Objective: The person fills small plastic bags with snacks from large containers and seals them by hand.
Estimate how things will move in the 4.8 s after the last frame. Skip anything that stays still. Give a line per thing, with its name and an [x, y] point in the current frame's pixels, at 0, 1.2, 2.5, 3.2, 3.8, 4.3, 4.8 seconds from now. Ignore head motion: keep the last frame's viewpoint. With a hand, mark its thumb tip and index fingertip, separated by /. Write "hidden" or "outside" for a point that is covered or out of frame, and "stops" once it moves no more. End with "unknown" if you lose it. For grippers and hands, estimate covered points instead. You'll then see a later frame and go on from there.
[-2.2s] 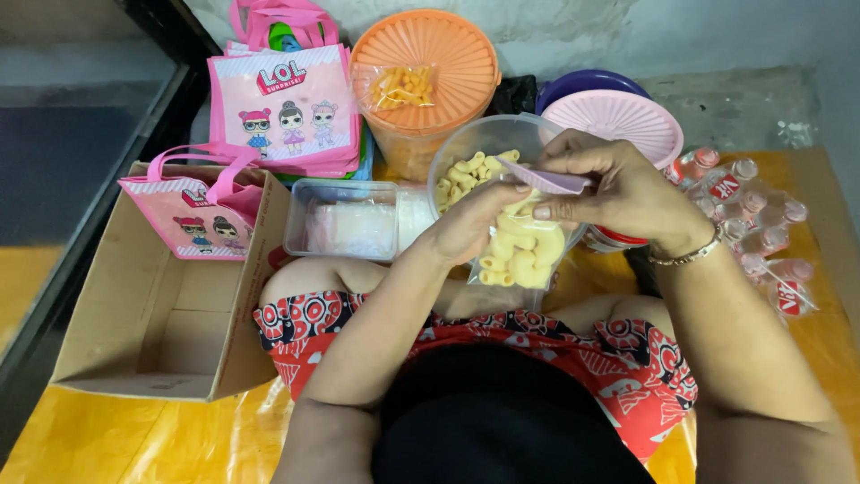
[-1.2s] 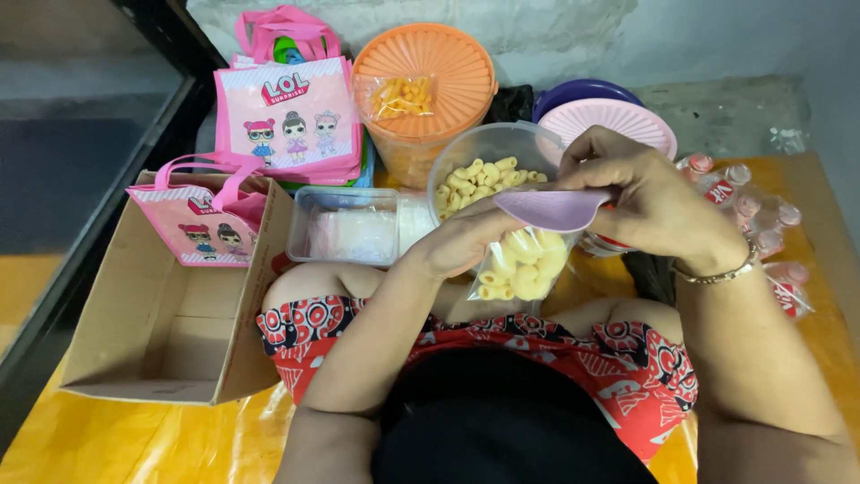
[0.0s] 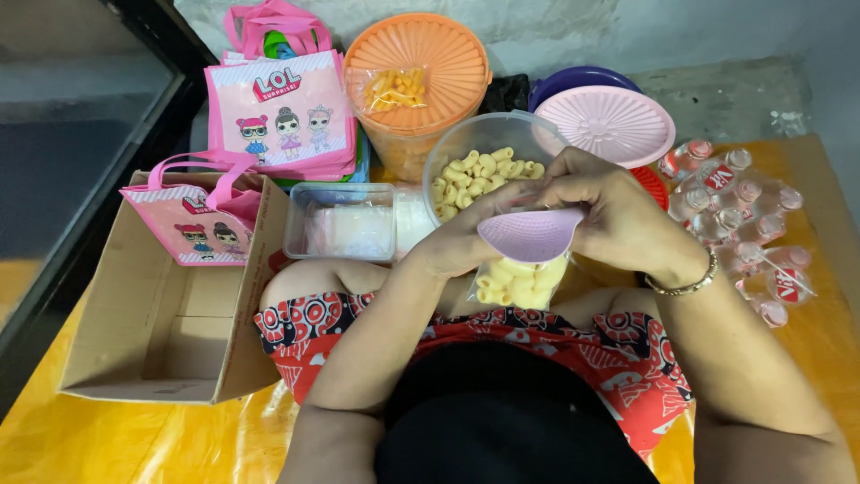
clear plastic bag of pale yellow macaroni snacks: [520, 273] [510, 264] [487, 227] [494, 222] [492, 218] [496, 216] [496, 225]
lilac plastic rice spoon: [540, 231] [563, 227] [549, 156] [539, 181] [520, 175] [550, 154] [524, 188]
left hand: [530, 252]/[554, 191] [525, 253]/[540, 194] [493, 177]/[509, 178] [499, 186]/[496, 182] [498, 183]/[496, 174] [489, 191]/[486, 184] [490, 201]/[492, 194]
right hand: [530, 233]/[533, 219] [560, 233]/[544, 205] [515, 181]/[525, 180] [517, 189]/[527, 190] [504, 191]/[510, 187] [512, 184]/[515, 173] [509, 203]/[521, 203]

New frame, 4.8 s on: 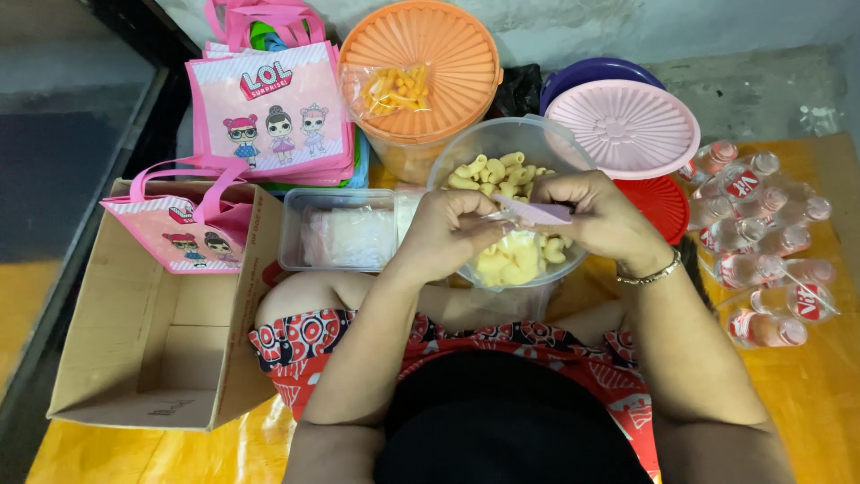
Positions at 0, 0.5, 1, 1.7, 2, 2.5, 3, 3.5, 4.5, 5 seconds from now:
clear plastic bag of pale yellow macaroni snacks: [508, 253] [494, 236] [485, 232] [434, 235] [413, 252] [405, 264] [432, 310] [441, 305] [498, 297] [505, 303]
lilac plastic rice spoon: [540, 212] [543, 188] [685, 134] [671, 151] [664, 159] [579, 171] [486, 184] [486, 186] [511, 201] [511, 201]
round pale pink ribbed lid: [622, 129] [622, 129] [622, 130] [745, 72] [561, 223] [517, 199] stops
left hand: [502, 227]/[504, 219] [482, 206]/[476, 200] [461, 191]/[450, 193] [398, 187]/[387, 193] [371, 207]/[365, 215] [371, 213]/[367, 222] [447, 275]/[444, 271] [457, 264]/[455, 261] [493, 267]/[488, 260] [514, 302]/[501, 285]
right hand: [523, 230]/[536, 228] [533, 229]/[535, 198] [679, 151]/[709, 157] [807, 144]/[804, 152] [654, 187]/[655, 188] [596, 196]/[612, 163] [491, 203]/[504, 163] [491, 206]/[501, 161] [543, 264]/[529, 250] [544, 272]/[545, 273]

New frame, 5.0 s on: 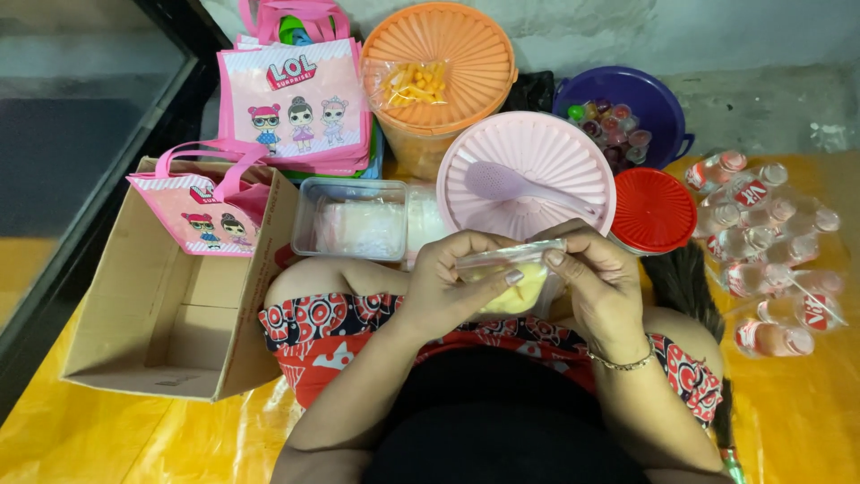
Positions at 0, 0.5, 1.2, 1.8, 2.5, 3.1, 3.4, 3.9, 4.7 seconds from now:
clear plastic bag of pale yellow macaroni snacks: [509, 280] [514, 286] [519, 280] [515, 284] [523, 296] [521, 301] [522, 305] [514, 292] [533, 278]
left hand: [518, 276]/[506, 261] [502, 266]/[503, 253] [513, 264]/[519, 271] [512, 266]/[510, 269] [520, 278]/[519, 277] [511, 279]/[500, 283] [510, 267]/[511, 275] [492, 255]/[495, 268] [510, 314]/[522, 264]
right hand: [548, 253]/[549, 254] [549, 255]/[552, 266] [528, 285]/[535, 269] [519, 278]/[523, 270] [534, 292]/[542, 291] [554, 296]/[563, 309] [562, 297]/[586, 316] [577, 269]/[587, 292] [617, 237]/[604, 261]

